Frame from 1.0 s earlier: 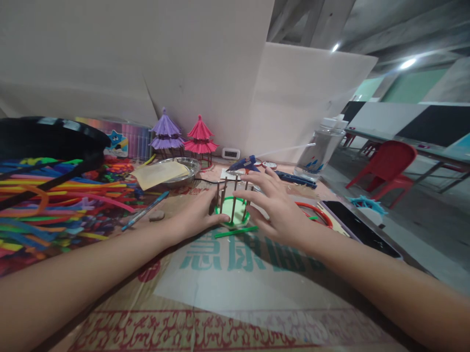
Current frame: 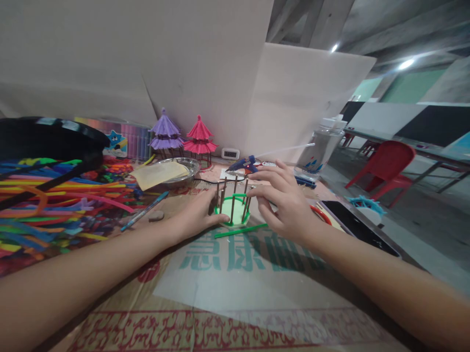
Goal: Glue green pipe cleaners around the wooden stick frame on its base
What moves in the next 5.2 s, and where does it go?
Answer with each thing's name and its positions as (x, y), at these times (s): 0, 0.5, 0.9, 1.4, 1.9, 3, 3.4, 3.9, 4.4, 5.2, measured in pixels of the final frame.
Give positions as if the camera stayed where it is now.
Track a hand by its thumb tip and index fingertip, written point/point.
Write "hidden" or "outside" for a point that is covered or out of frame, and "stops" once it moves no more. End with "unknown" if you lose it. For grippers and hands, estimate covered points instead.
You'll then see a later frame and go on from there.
wooden stick frame on green base: (233, 206) (231, 206) (232, 206) (232, 198) (232, 196) (236, 205) (236, 206) (235, 203) (238, 206) (238, 207)
red and yellow scissors: (319, 213) (319, 213) (293, 212) (301, 193) (284, 204) (277, 213) stops
left hand: (230, 216)/(230, 194) (227, 215)/(225, 195) (227, 213)/(224, 200) (224, 202)/(222, 188) (225, 205)/(220, 188) (227, 210)/(223, 195) (227, 210)/(223, 194) (228, 208)/(220, 192) (228, 213)/(221, 198) (228, 214)/(223, 199)
right hand: (261, 199)/(249, 199) (278, 180)/(275, 183) (298, 223)/(287, 205) (293, 197)/(291, 188) (267, 218)/(274, 198) (261, 228)/(267, 209) (259, 231)/(268, 214) (263, 225)/(268, 204) (260, 232)/(264, 206) (261, 233)/(265, 208)

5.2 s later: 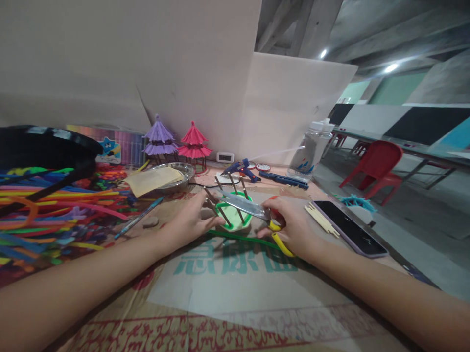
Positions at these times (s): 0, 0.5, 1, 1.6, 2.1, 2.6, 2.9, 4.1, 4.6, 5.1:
red and yellow scissors: (268, 217) (270, 213) (269, 216) (268, 216) (279, 201) (273, 202) (271, 202) (275, 201) stops
left hand: (223, 218)/(218, 202) (222, 213)/(216, 198) (224, 216)/(217, 202) (224, 217)/(219, 202) (222, 213)/(218, 197) (217, 208)/(216, 201) (216, 208)/(217, 199) unknown
right hand: (255, 235)/(258, 210) (258, 223)/(264, 205) (256, 230)/(261, 207) (255, 234)/(261, 210) (264, 207)/(270, 192) unknown

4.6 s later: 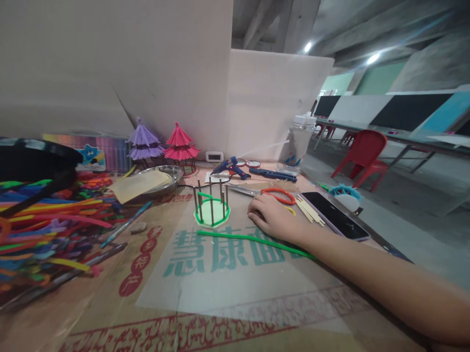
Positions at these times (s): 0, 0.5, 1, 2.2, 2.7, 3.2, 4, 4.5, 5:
wooden stick frame on green base: (211, 208) (211, 208) (211, 208) (213, 207) (214, 207) (215, 207) (216, 206) (209, 201) (207, 197)
blue hot glue gun: (230, 167) (230, 167) (230, 167) (230, 167) (230, 167) (230, 167) (228, 167) (245, 153) (254, 176)

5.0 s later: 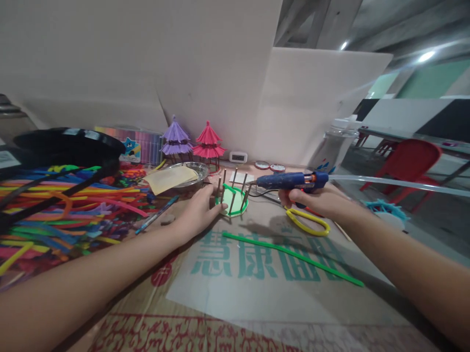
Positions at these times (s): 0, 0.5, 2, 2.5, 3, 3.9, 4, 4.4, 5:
blue hot glue gun: (292, 182) (286, 189) (286, 192) (285, 192) (285, 191) (288, 182) (288, 182) (287, 183) (293, 173)
right hand: (283, 194)/(286, 205) (273, 201)/(279, 209) (270, 204)/(268, 199) unknown

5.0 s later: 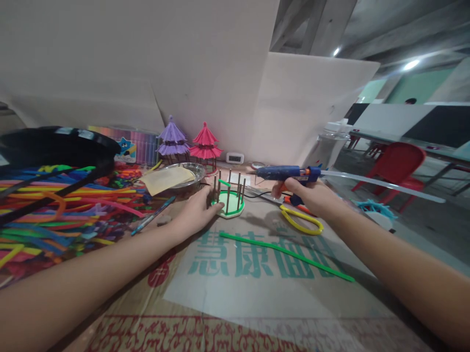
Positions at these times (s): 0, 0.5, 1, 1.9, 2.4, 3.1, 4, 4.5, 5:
blue hot glue gun: (288, 174) (253, 170) (255, 171) (256, 169) stops
long green pipe cleaner: (286, 250) (286, 250) (286, 250) (266, 167) (244, 184) (250, 185) (253, 186) stops
right hand: (280, 180)/(276, 196) (251, 175)/(254, 177) (263, 185)/(266, 180) (259, 170)/(252, 171) (250, 182)/(243, 183) stops

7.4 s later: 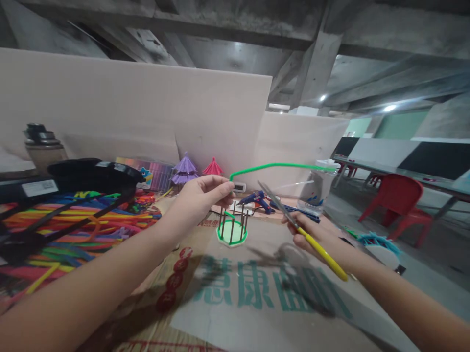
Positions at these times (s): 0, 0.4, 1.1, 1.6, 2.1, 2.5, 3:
red and yellow scissors: (295, 225) (280, 246) (285, 244) (289, 238) (295, 256) stops
long green pipe cleaner: (283, 165) (285, 216) (257, 239) stops
short green pipe cleaner piece: hidden hidden (255, 218) (236, 191) (242, 209) (247, 206) (250, 210)
left hand: (236, 185)/(232, 191) (250, 224)/(248, 226) (254, 222)/(248, 227) (232, 195)/(229, 194) (242, 214)/(235, 220) (233, 210)/(226, 210) (227, 233)/(222, 232)
right hand: (286, 241)/(283, 229) (279, 264)/(265, 251) (273, 250)/(271, 243) (289, 242)/(287, 235) (252, 211)/(246, 212) (254, 204)/(250, 207) (256, 209)/(252, 212)

